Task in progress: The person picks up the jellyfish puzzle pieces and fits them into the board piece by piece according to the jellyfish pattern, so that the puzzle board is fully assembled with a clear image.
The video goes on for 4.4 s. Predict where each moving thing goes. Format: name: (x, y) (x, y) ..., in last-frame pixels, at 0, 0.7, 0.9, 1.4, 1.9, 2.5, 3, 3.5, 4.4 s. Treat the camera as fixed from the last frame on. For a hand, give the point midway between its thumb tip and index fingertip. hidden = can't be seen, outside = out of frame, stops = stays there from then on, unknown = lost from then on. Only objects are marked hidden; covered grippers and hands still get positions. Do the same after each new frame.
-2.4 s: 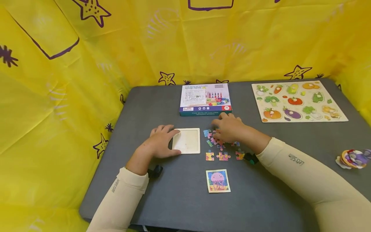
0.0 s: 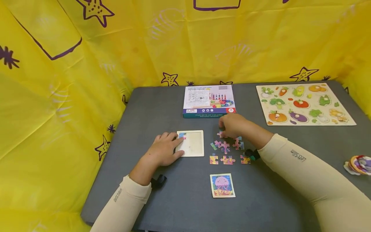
pink jellyfish head puzzle piece: (221, 134) (204, 132) (195, 133) (190, 136) stops
blue corner puzzle piece: hidden hidden hidden hidden hidden (237, 136) (236, 135) (226, 130) (197, 135)
left hand: (182, 145) (182, 145) (182, 145) (185, 143) (186, 144) (192, 145) stops
right hand: (220, 133) (206, 131) (196, 133) (191, 135) (204, 130) (238, 136) (237, 137) (226, 129) (197, 133)

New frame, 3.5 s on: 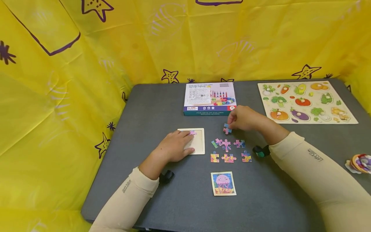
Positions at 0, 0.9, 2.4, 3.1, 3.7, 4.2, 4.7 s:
blue corner puzzle piece: (227, 129) (198, 133) stops
green and pink edge puzzle piece: (216, 143) (216, 143) (217, 143) (185, 140) stops
left hand: (192, 143) (194, 144) (188, 142) (179, 141) (179, 136) (179, 137) (184, 136)
right hand: (228, 127) (198, 131) (217, 144) (187, 140) (185, 137) (186, 136) (201, 137)

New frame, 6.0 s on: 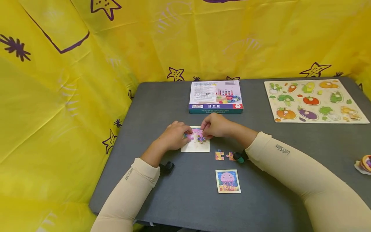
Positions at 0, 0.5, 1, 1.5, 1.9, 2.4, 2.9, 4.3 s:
pink and blue edge puzzle piece: (243, 143) (243, 143) (243, 143) (243, 143) (244, 142) (220, 136) (203, 137) (203, 139)
left hand: (189, 138) (190, 138) (190, 137) (198, 138) (198, 138) (197, 137) (197, 136) (188, 140)
right hand: (201, 135) (194, 136) (197, 132) (230, 135) (243, 143) (218, 136) (200, 138) (217, 154)

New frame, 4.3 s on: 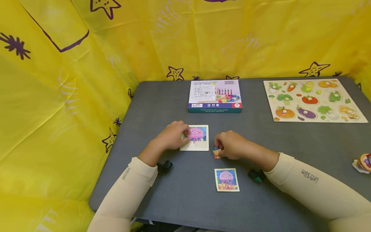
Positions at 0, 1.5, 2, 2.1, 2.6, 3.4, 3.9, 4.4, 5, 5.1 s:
yellow and orange corner puzzle piece: (217, 153) (187, 144) (188, 144) (188, 144) (188, 144) (188, 144) (188, 144) hidden hidden hidden
orange and pink tentacle puzzle piece: (232, 155) (232, 155) (232, 155) (232, 155) (230, 155) (195, 144) stops
left hand: (187, 138) (183, 142) (186, 143) (187, 145) (187, 145) (188, 144) (188, 143) (198, 143) stops
right hand: (216, 153) (187, 138) (214, 145) (222, 149) (231, 155) (195, 144) (197, 141) (215, 143) (247, 155) (245, 153)

